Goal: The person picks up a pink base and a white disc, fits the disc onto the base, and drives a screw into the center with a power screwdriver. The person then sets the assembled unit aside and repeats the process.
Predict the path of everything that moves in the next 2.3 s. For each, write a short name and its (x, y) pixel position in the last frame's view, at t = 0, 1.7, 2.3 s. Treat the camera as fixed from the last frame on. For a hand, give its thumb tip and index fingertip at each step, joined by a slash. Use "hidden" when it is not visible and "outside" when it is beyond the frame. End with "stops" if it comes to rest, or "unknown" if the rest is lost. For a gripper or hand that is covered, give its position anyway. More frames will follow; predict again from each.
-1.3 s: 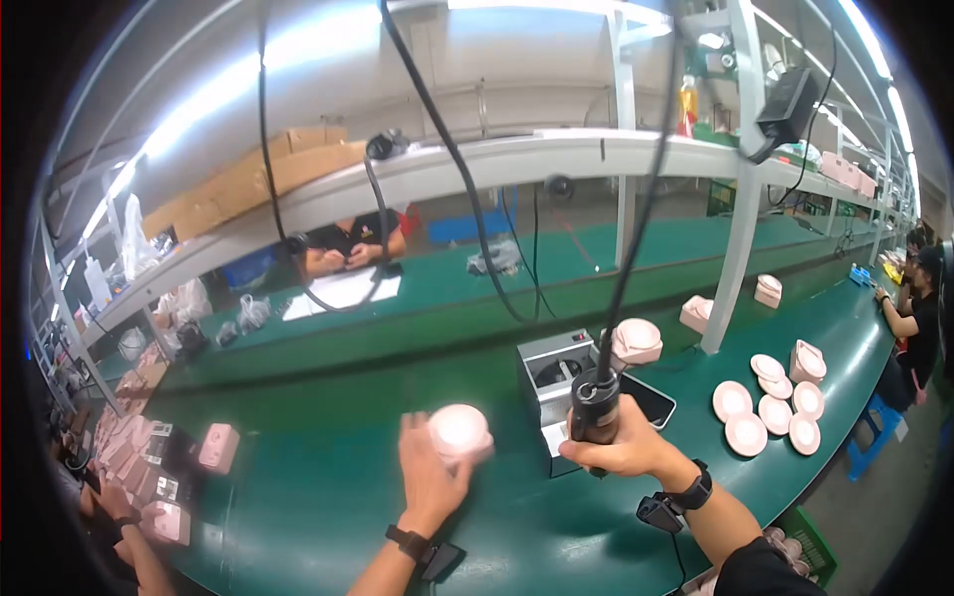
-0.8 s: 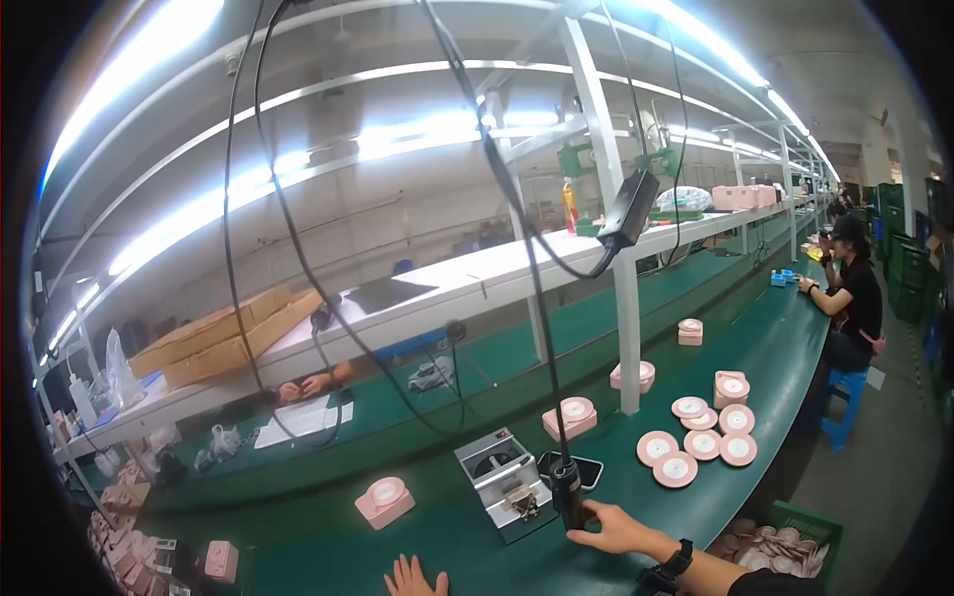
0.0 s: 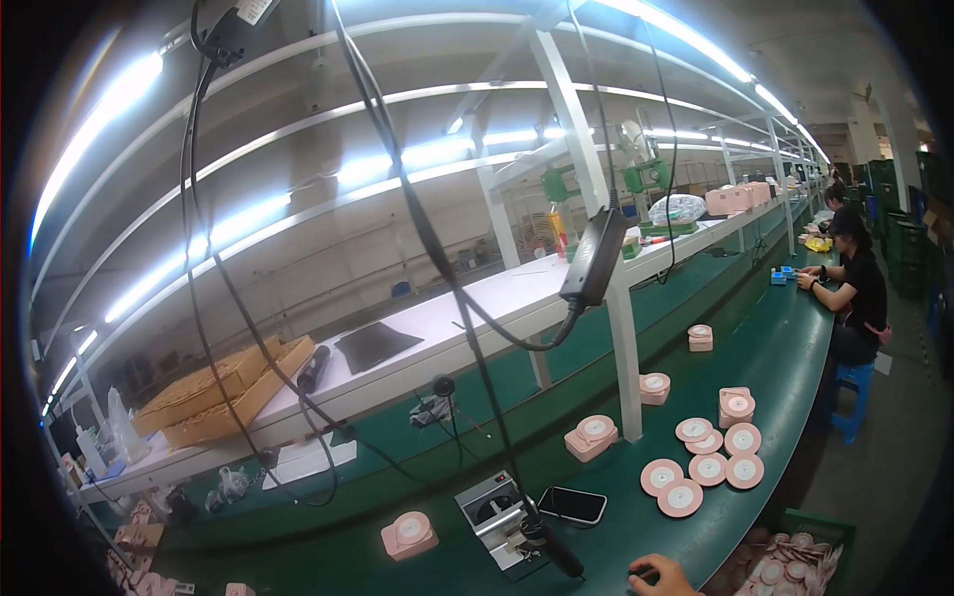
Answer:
right hand: (631, 581)/(635, 567) outside outside

